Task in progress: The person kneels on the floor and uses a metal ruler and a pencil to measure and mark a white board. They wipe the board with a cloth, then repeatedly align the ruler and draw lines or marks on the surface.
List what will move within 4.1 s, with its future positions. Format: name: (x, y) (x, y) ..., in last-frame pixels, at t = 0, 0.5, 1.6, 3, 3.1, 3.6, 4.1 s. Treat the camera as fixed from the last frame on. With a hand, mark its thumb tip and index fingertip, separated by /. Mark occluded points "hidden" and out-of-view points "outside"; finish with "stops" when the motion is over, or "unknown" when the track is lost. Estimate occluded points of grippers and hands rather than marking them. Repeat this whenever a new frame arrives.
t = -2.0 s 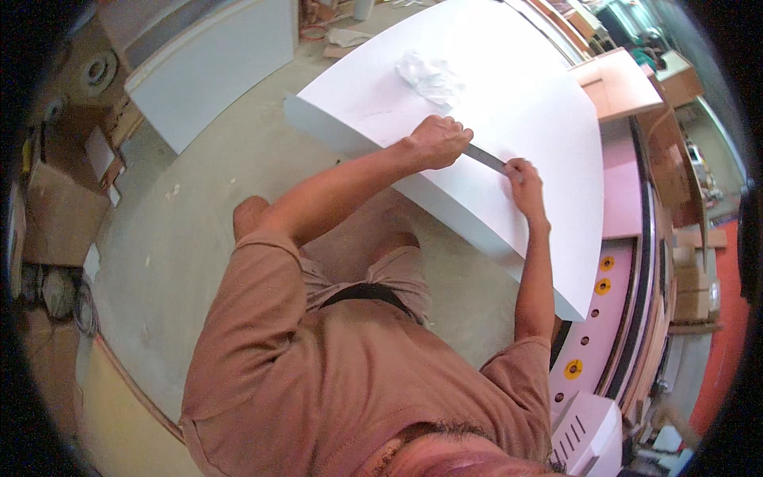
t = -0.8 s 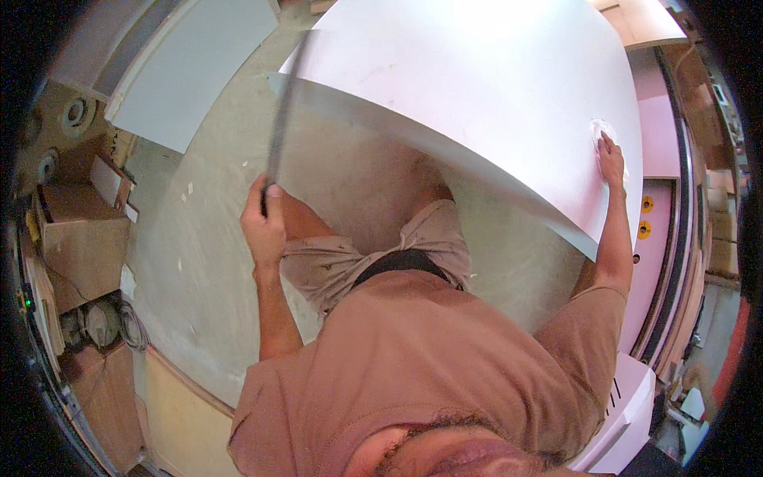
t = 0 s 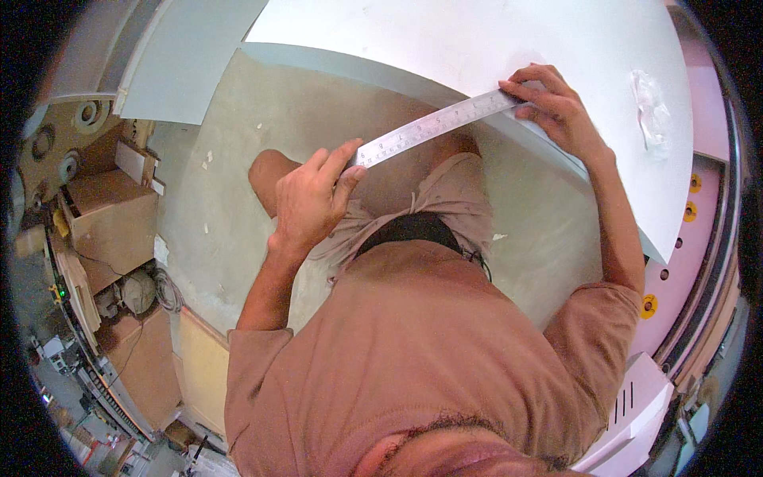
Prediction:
metal ruler: (432, 125) (435, 141) (442, 115) (431, 125) (428, 125) (433, 118) (431, 95)
left hand: (366, 170)/(354, 145) (373, 181)/(353, 165) (381, 160)/(361, 139) (361, 177)/(337, 159) (361, 172)/(338, 155) (381, 143)/(354, 128) (376, 143)/(348, 129)
right hand: (521, 111)/(504, 87) (530, 120)/(508, 96) (537, 95)/(521, 74) (521, 108)/(508, 81) (521, 106)/(508, 79) (535, 87)/(518, 70) (538, 82)/(524, 61)

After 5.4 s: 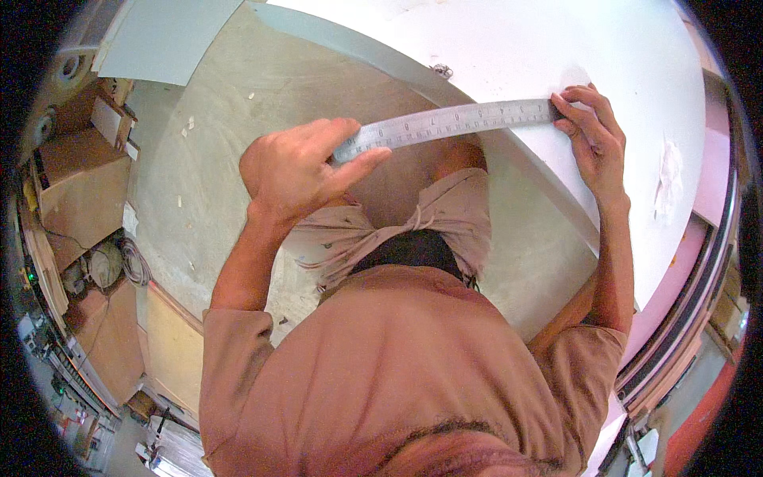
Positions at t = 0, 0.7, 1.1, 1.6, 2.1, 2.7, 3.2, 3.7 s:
metal ruler: (453, 120) (428, 109) (406, 87) (398, 35) (373, 66) (354, 15) (341, 30) outside
left hand: (385, 135)/(358, 113) (366, 122)/(338, 103) (344, 107)/(317, 91) (334, 84)/(308, 74) (308, 84)/(285, 80) (294, 61)/(274, 58) (283, 54)/(266, 44) (281, 42)/(261, 40)
right hand: (567, 100)/(558, 84) (550, 87)/(538, 66) (540, 65)/(523, 42) (527, 41)/(515, 24) (505, 33)/(487, 14) (486, 3)/outside outside outside

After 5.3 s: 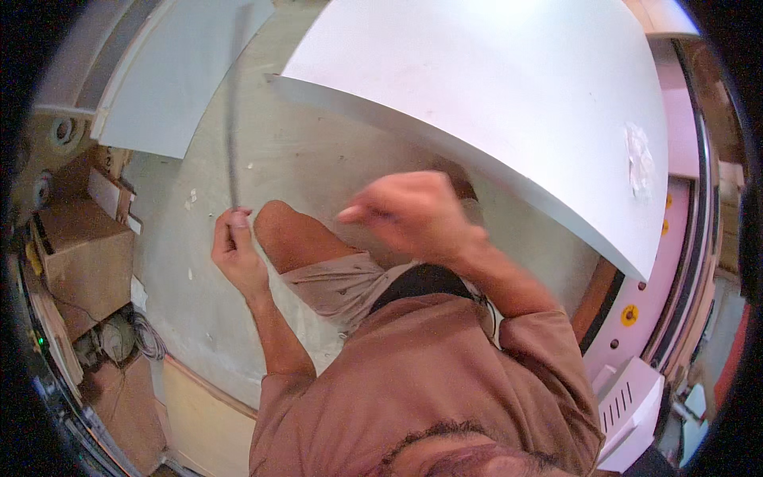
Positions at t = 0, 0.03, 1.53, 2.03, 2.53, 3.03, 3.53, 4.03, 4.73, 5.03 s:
metal ruler: (232, 110) (269, 105) (456, 161) (425, 139) (380, 104) (349, 84) (331, 64) (222, 70) (195, 140) (200, 130)
left hand: (232, 210)/(242, 211) (252, 210)/(254, 209) (398, 199)/(375, 186) (379, 178)/(351, 165) (334, 151)/(311, 143) (302, 122)/(281, 118) (290, 108)/(270, 107) (224, 135)/(232, 143) (221, 195)/(240, 194) (226, 192)/(243, 190)
right hand: (367, 219)/(365, 215) (399, 210)/(395, 207) (541, 133)/(531, 118) (514, 103)/(499, 89) (483, 70)/(467, 60) (446, 43)/(430, 33) (427, 29)/(414, 20) (454, 125)/(465, 71) (468, 148)/(483, 114) (479, 143)/(490, 119)

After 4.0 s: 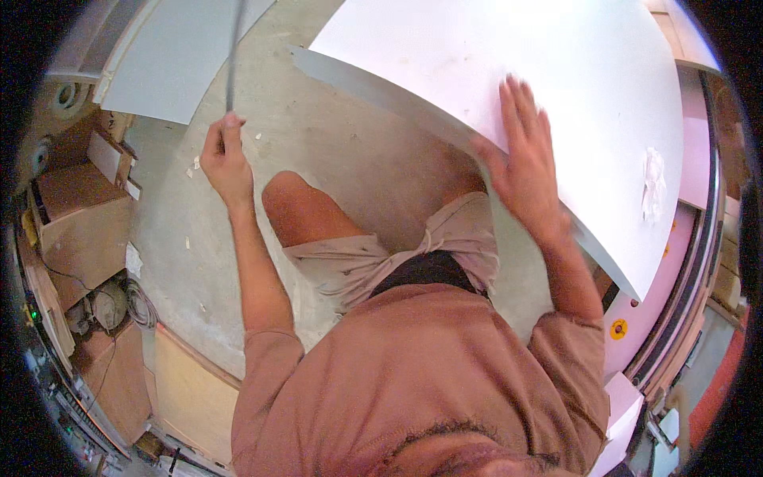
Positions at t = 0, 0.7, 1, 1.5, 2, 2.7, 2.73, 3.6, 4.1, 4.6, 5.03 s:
metal ruler: (236, 42) (201, 114) (207, 104) (219, 93) (222, 93) (222, 90) (224, 93) (222, 92) (219, 89) (232, 90) (219, 100)
left hand: (233, 113)/(241, 121) (225, 174)/(245, 173) (230, 171)/(249, 170) (238, 166)/(255, 166) (241, 166)/(256, 167) (242, 165)/(256, 166) (242, 164)/(256, 165) (237, 155)/(251, 161) (240, 152)/(256, 157) (252, 153)/(263, 155) (235, 160)/(249, 164)
right hand: (481, 130)/(502, 76) (493, 156)/(515, 125) (505, 152)/(519, 129) (489, 143)/(514, 128) (477, 132)/(506, 123) (457, 119)/(484, 111) (456, 118)/(480, 108) (459, 187)/(484, 139) (359, 109)/(362, 66) (328, 28)/(331, 10) (330, 40)/(336, 30)

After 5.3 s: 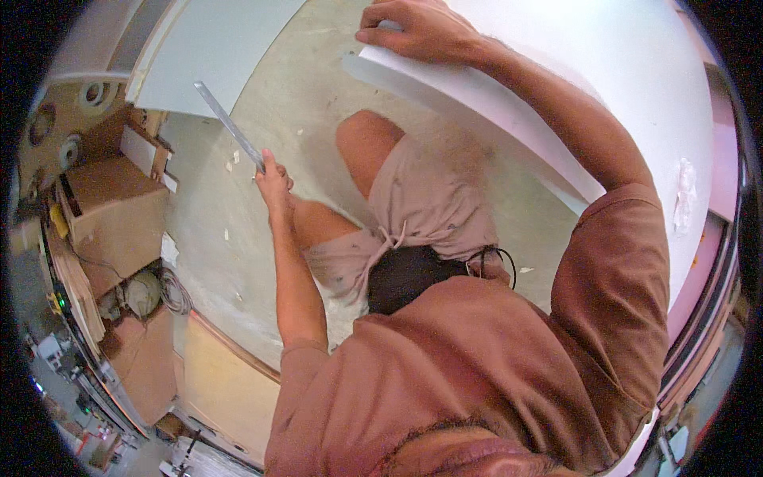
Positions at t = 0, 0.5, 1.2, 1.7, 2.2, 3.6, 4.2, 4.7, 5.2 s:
metal ruler: (229, 123) (230, 110) (233, 92) (241, 68) (251, 71) (377, 56) (383, 63) (397, 56) (417, 29)
left hand: (267, 148)/(276, 162) (321, 134)/(337, 139) (255, 115)/(259, 127) (265, 114)/(287, 120) (260, 135)/(285, 141) (324, 155)/(343, 172) (336, 155)/(349, 173) (354, 158)/(352, 166) (385, 107)/(380, 118)
right hand: (367, 39)/(376, 33) (378, 33)/(378, 42) (393, 88)/(377, 53) (389, 81)/(383, 65) (402, 15)/(394, 20) (376, 12)/outside (390, 13)/outside outside outside

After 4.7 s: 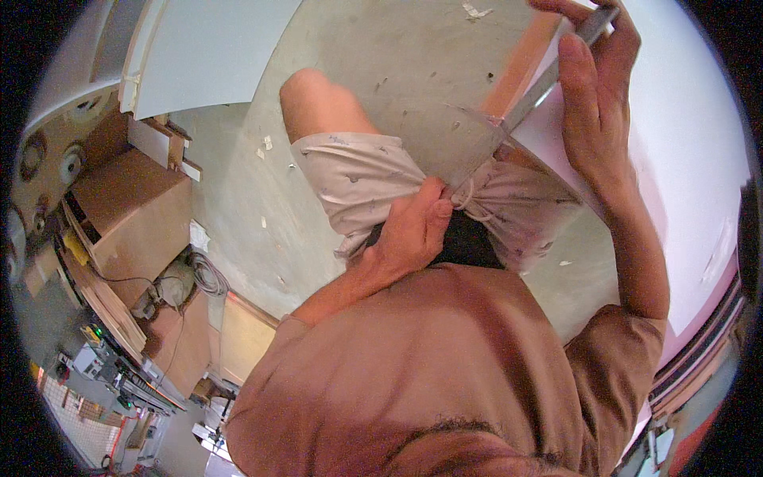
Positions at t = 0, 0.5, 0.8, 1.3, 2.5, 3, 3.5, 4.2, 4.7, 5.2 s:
metal ruler: (527, 103) (549, 63) (548, 69) (534, 71) (481, 19) (484, 23) (527, 110) (519, 134) (529, 125) (535, 118)
left hand: (448, 202)/(438, 199) (487, 142)/(472, 144) (483, 152)/(472, 154) (480, 144)/(473, 149) (487, 87)/(490, 105) (484, 91)/(476, 97) (460, 193)/(465, 175) (455, 210)/(443, 211) (460, 197)/(450, 203) (468, 184)/(463, 179)
right hand: (565, 39)/outside outside outside outside outside outside (604, 20)/outside (621, 35)/(604, 9) (630, 29)/(612, 1) (623, 19)/outside

